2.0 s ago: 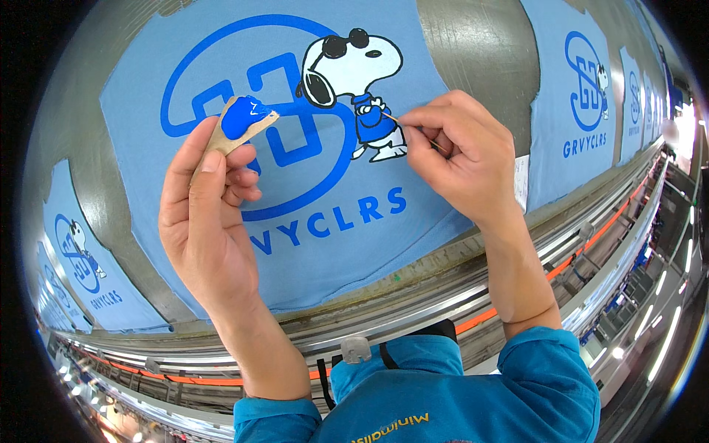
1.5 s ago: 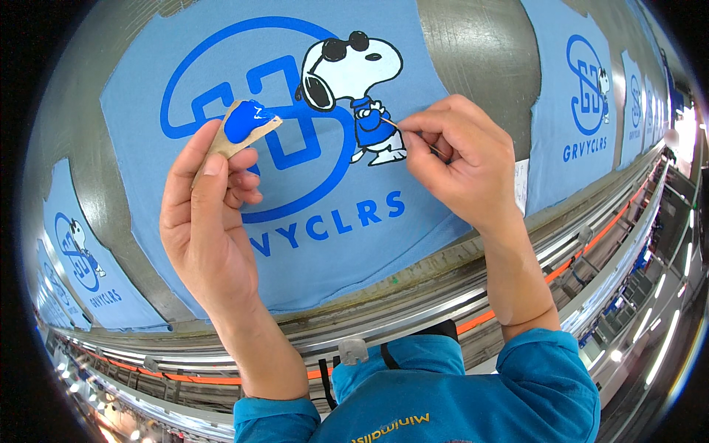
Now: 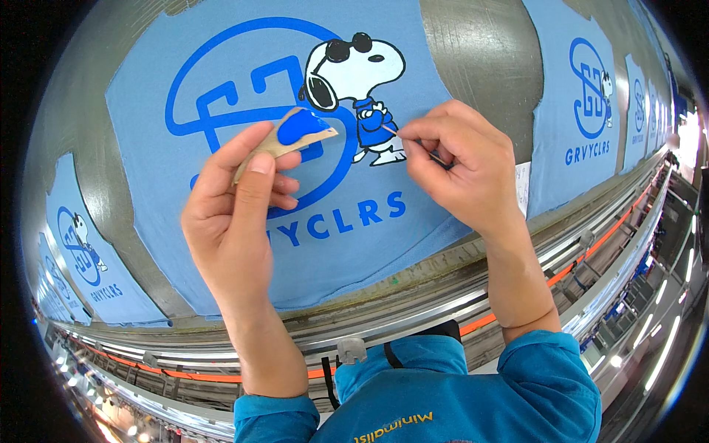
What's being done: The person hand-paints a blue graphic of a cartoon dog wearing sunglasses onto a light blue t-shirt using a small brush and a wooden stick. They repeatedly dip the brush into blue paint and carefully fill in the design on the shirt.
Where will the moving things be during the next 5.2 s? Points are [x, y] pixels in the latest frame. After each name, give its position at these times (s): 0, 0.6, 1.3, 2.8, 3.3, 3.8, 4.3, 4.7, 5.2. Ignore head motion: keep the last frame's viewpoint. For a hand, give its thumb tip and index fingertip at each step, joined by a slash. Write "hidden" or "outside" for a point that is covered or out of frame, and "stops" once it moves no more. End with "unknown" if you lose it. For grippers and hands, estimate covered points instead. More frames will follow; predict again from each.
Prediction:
cardboard scrap with blue paint: [294, 134] [334, 152] [339, 155] [299, 140] stops
thin wooden stick: [408, 140] [397, 167] hidden [409, 142] [409, 133] [407, 130] [400, 125] stops
left hand: [259, 156]/[263, 124] [305, 163]/[310, 137] [308, 167]/[315, 141] [259, 161]/[259, 129] [259, 160]/[257, 126] [260, 160]/[259, 127] stops
right hand: [413, 146]/[410, 136] [404, 173]/[396, 162] unknown

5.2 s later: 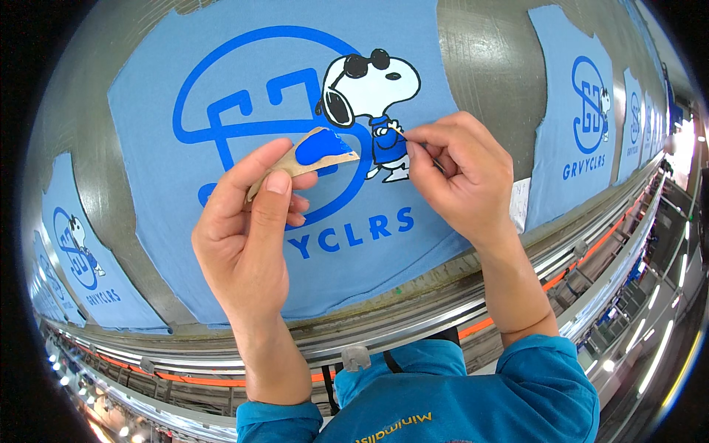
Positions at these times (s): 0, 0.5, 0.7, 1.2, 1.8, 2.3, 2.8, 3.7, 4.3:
cardboard scrap with blue paint: [314, 153] [317, 154] [318, 154] [330, 157] [340, 162] [343, 165] [347, 170] [322, 157] [323, 157]
thin wooden stick: [411, 141] [409, 137] [409, 136] [411, 138] [408, 174] [403, 177] [401, 178] [411, 141] [411, 140]
left hand: [275, 174]/[278, 142] [279, 175]/[281, 143] [281, 175]/[283, 143] [294, 174]/[297, 145] [312, 176]/[316, 147] [315, 177]/[320, 150] [317, 180]/[324, 155] [285, 175]/[288, 146] [288, 176]/[291, 147]
right hand: [414, 149]/[412, 137] [413, 145]/[411, 133] [413, 146]/[410, 133] [413, 145]/[409, 132] [411, 178]/[408, 167] [408, 180]/[401, 171] [406, 178]/[399, 171] [416, 147]/[413, 138] [417, 145]/[413, 138]

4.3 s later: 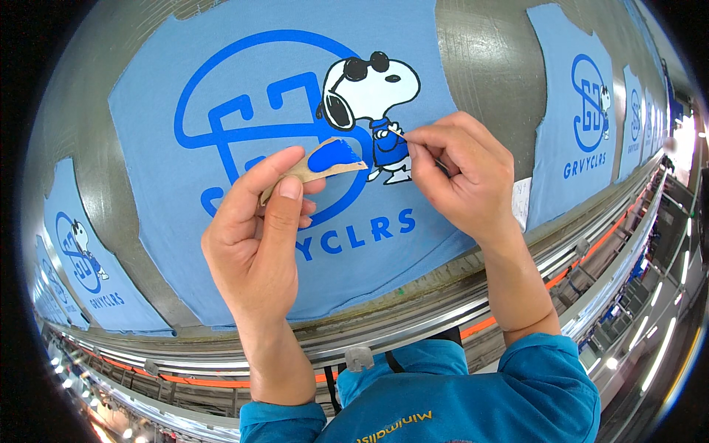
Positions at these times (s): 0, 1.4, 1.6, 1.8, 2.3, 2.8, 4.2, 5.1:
cardboard scrap with blue paint: [325, 161] [318, 160] [318, 161] [319, 161] [320, 160] [321, 161] [335, 166] [356, 176]
thin wooden stick: [412, 142] [428, 148] [428, 148] [428, 148] [428, 149] [428, 149] [427, 154] [407, 185]
right hand: [418, 146]/[413, 140] [432, 153]/[431, 147] [431, 153]/[431, 147] [431, 154]/[431, 147] [431, 155]/[431, 147] [431, 156]/[430, 149] [430, 160]/[430, 153] [412, 188]/[407, 179]

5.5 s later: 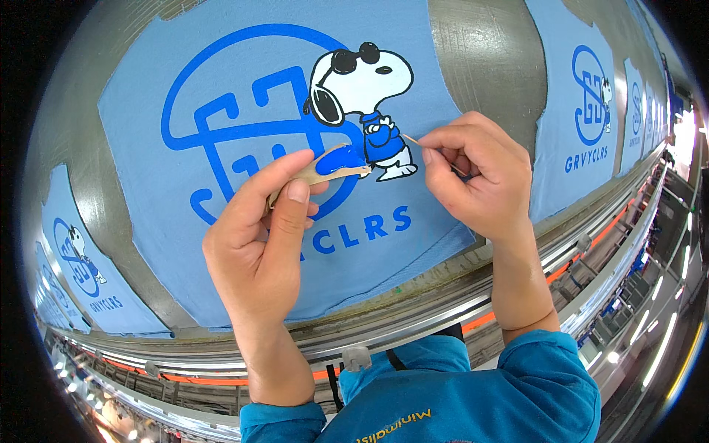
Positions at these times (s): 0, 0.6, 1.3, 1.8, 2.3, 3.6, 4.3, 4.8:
cardboard scrap with blue paint: [332, 165] [331, 165] [331, 165] [331, 164] hidden [353, 177] [338, 170] [339, 170]
thin wooden stick: [425, 147] [423, 147] [418, 141] [421, 148] [422, 150] [410, 183] [425, 153] [425, 152]
right hand: [431, 152]/[428, 144] [429, 153]/[427, 147] [425, 149]/[424, 144] [429, 154]/[428, 147] [428, 155]/[427, 148] [414, 188]/[409, 178] [430, 157]/[431, 150] [431, 157]/[432, 150]

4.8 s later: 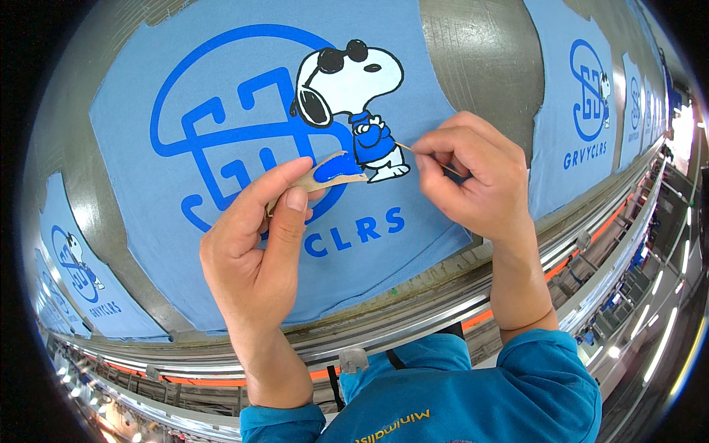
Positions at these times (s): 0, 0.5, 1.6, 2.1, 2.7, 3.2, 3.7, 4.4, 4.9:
cardboard scrap with blue paint: [329, 173] hidden [329, 173] [325, 171] [261, 148] [224, 148] [225, 163] [328, 173] [331, 176]
thin wooden stick: [419, 152] [420, 155] [418, 151] [418, 151] [398, 176] [395, 137] [391, 156] [393, 175] [388, 180]
right hand: [425, 156]/[425, 149] [426, 159]/[426, 152] [423, 157]/[421, 148] [424, 157]/[423, 149] [403, 180]/[395, 171] [402, 149]/[399, 139] [399, 159]/[395, 150] [395, 179]/[390, 169] [390, 182]/[383, 172]

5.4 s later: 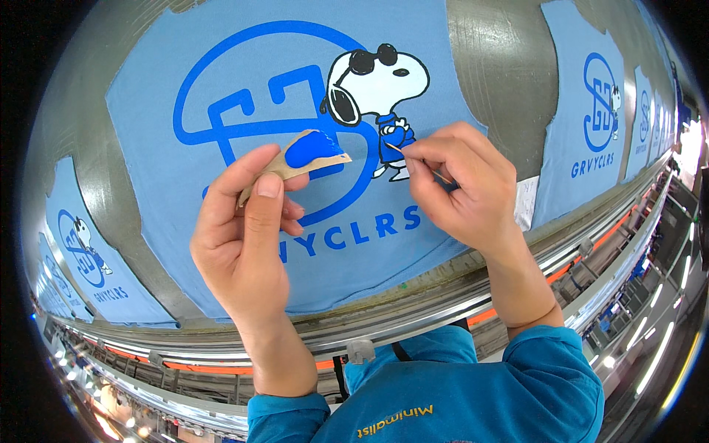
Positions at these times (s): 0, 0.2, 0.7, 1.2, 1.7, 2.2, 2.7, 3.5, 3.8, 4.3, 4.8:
cardboard scrap with blue paint: [305, 155] [302, 154] [299, 153] [296, 153] [293, 152] [260, 144] [258, 143] [200, 140] [200, 142] [203, 150] [199, 157]
thin wooden stick: [411, 157] [411, 159] [412, 159] [412, 156] [414, 156] [432, 150] [397, 184] [460, 92] [486, 54] [377, 73] [355, 112]
right hand: [415, 161]/[414, 153] [414, 160]/[413, 152] [414, 162]/[414, 152] [415, 159]/[413, 150] [417, 159]/[415, 150] [429, 156]/[436, 150] [397, 179]/[400, 173] [466, 131]/[465, 111] [481, 72]/[479, 51] [401, 92]/[386, 81] [383, 120]/[370, 112]

